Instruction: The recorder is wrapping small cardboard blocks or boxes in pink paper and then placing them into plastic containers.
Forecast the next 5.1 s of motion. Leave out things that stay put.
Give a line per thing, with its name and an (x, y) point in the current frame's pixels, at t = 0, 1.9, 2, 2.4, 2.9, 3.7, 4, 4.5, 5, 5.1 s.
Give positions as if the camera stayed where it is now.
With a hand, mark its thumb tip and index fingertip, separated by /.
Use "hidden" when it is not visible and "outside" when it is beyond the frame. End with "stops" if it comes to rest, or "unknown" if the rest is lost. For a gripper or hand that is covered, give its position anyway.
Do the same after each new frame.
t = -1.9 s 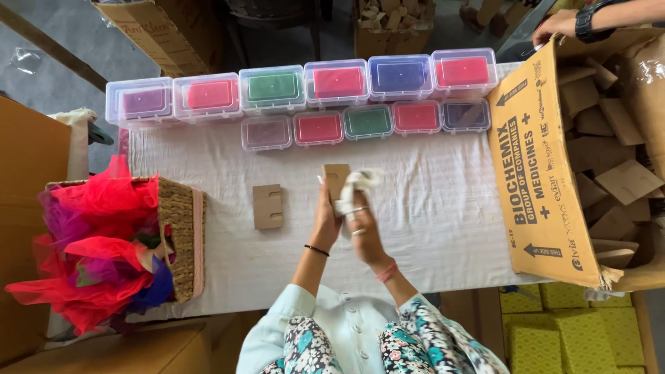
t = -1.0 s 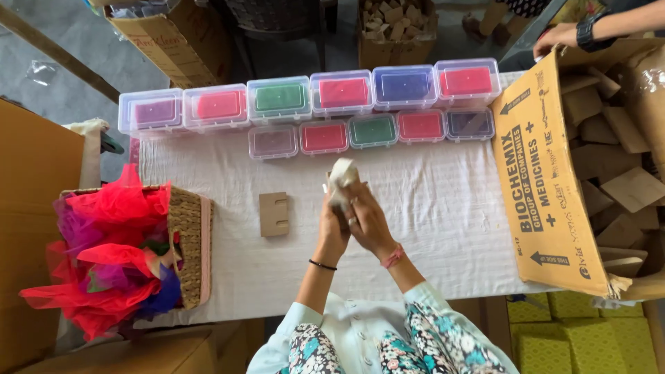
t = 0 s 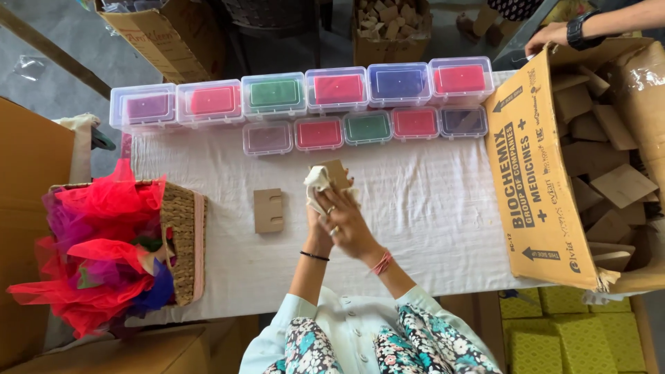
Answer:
white wiping cloth: (320, 185) (355, 202) (356, 199) (359, 181) (337, 169) (347, 178) (330, 179) (357, 191) (352, 206) (323, 205)
slotted brown cardboard block: (334, 179) (341, 206) (342, 204) (350, 201) (337, 212) (346, 208) (328, 211) (325, 204) (333, 201) (338, 191)
right hand: (320, 219)/(316, 189) (357, 199)/(356, 186) (358, 199)/(356, 185) (356, 203)/(355, 182) (342, 206)/(331, 180) (358, 188)/(352, 162) (341, 219)/(329, 193) (372, 185)/(370, 181) (361, 197)/(353, 188) (338, 214)/(330, 198)

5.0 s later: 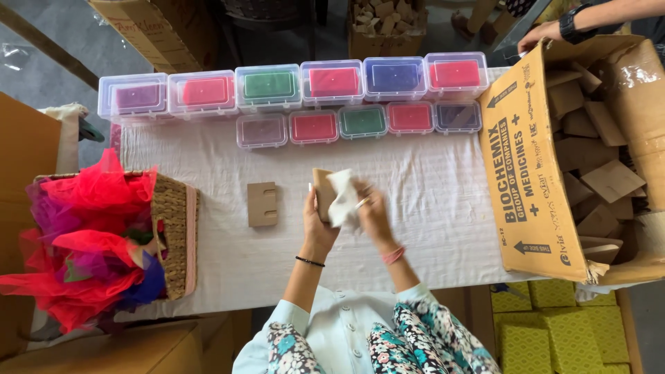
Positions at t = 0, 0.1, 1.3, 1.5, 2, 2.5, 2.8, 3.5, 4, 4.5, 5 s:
white wiping cloth: (344, 197) (314, 196) (340, 166) (339, 175) (325, 180) (330, 169) (336, 158) (317, 187) (335, 213) (347, 226) (338, 217)
slotted brown cardboard block: (324, 193) (330, 183) (335, 194) (331, 195) (334, 193) (334, 200) (334, 198) (316, 180) (318, 195) (327, 203) (331, 198)
slotted brown cardboard block: (262, 204) (262, 204) (262, 204) (262, 204) (262, 204) (262, 204) (262, 204) (262, 204) (262, 204) (263, 209) (317, 201)
left hand: (313, 190)/(331, 183) (317, 193)/(332, 185) (322, 186)/(330, 179) (319, 185)/(325, 178) (321, 188)/(332, 181) (320, 186)/(337, 177) (324, 188)/(338, 180) (306, 187)/(324, 179) (297, 189)/(299, 192) (277, 215)/(248, 210) (313, 203)/(322, 194)
right hand: (353, 189)/(345, 180) (330, 205)/(322, 189) (351, 178)/(344, 159) (353, 188)/(352, 164) (342, 200)/(336, 183) (339, 189)/(339, 162) (339, 182)/(341, 154) (326, 210)/(324, 182) (334, 211)/(330, 216) (343, 215)/(342, 217) (333, 226)/(339, 216)

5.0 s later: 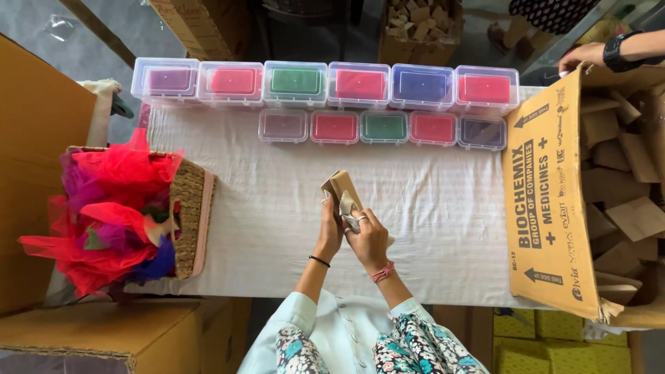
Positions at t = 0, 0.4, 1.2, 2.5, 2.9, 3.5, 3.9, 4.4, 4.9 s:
white wiping cloth: (351, 213) (345, 218) (352, 206) (352, 198) (361, 185) (366, 196) (336, 198) (361, 197) (356, 204)
slotted brown cardboard block: (346, 193) (339, 193) (342, 191) (344, 199) (354, 212) (332, 200) (318, 187) (330, 195) (348, 204)
slotted brown cardboard block: (332, 194) (330, 195) (337, 192) (338, 203) (352, 216) (329, 202) (315, 187) (330, 199) (346, 206)
left hand: (328, 196)/(338, 189) (320, 193)/(343, 185) (334, 194)/(347, 186) (336, 195)/(346, 187) (359, 215)/(349, 190) (335, 196)/(337, 188) (322, 186)/(332, 187) (304, 188)/(332, 196) (339, 196)/(345, 194)
right hand: (345, 221)/(353, 212) (352, 220)/(351, 212) (350, 220)/(356, 198) (362, 213)/(356, 197) (375, 198)/(372, 183) (375, 205)/(370, 189) (351, 220)/(335, 201) (372, 211)/(364, 196) (365, 210)/(354, 191)

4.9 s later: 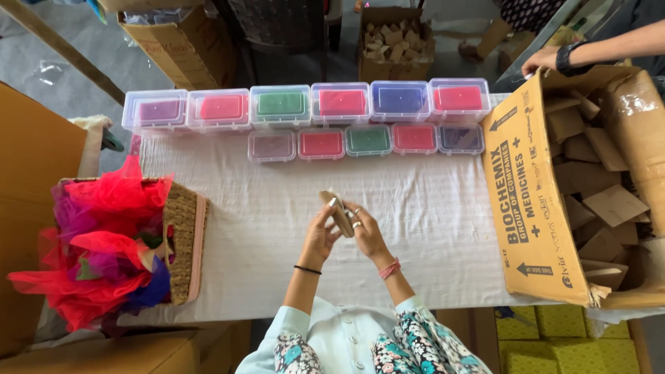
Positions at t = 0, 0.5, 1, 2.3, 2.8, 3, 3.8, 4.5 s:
white wiping cloth: (347, 213) (352, 204) (359, 192) (384, 204) stops
slotted brown cardboard block: (339, 213) (332, 208) (352, 218) (344, 232) (341, 235) (335, 235) (326, 202) (340, 206)
slotted brown cardboard block: (335, 214) (329, 210) (347, 221) (338, 232) (335, 234) (329, 235) (323, 204) (339, 209)
left hand: (329, 207)/(336, 204) (336, 207)/(327, 193) (359, 233)/(345, 203) (338, 220)/(353, 227) (333, 220)/(352, 225) (325, 220)/(344, 224) (274, 230)/(287, 231) (287, 257)/(299, 258)
right hand: (355, 217)/(343, 200) (355, 222)/(350, 215) (370, 212)/(365, 197) (333, 270)/(347, 202) (328, 270)/(342, 203) (323, 271)/(336, 203) (314, 221)/(341, 182) (334, 277)/(356, 245)

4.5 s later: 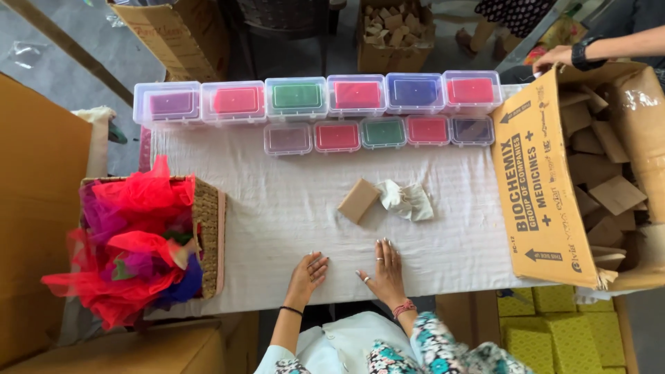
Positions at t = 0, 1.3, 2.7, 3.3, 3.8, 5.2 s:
pinkish-red mesh fabric piece: hidden (156, 203) (156, 203) (156, 203) (154, 195) (365, 246)
left hand: (309, 255)/(319, 255) (109, 312)/(74, 330) (194, 264)/(162, 246) (183, 254)/(125, 248) (169, 230)/(101, 219) (286, 237)/(282, 212)
right hand: (356, 274)/(378, 242) (195, 297)/(186, 288) (142, 265)/(128, 259) (173, 253)/(167, 246) (155, 201)/(153, 190) (392, 222)/(386, 223)

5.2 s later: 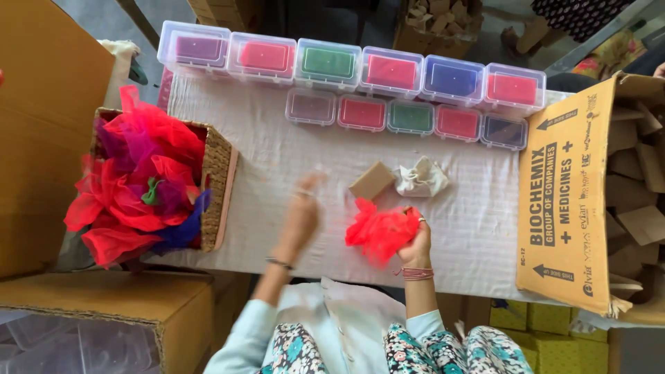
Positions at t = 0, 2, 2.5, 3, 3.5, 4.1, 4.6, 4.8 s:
pinkish-red mesh fabric piece: (381, 231) (374, 249) (368, 248) (386, 209) (372, 204) (368, 216) (372, 196) (374, 208)
right hand: (415, 210)/(409, 211) (384, 250)/(389, 243) (381, 247)/(385, 242) (416, 207)/(409, 198) (424, 207)/(420, 202) (399, 198)/(394, 199) (414, 189)/(407, 189) (418, 188)/(409, 189)

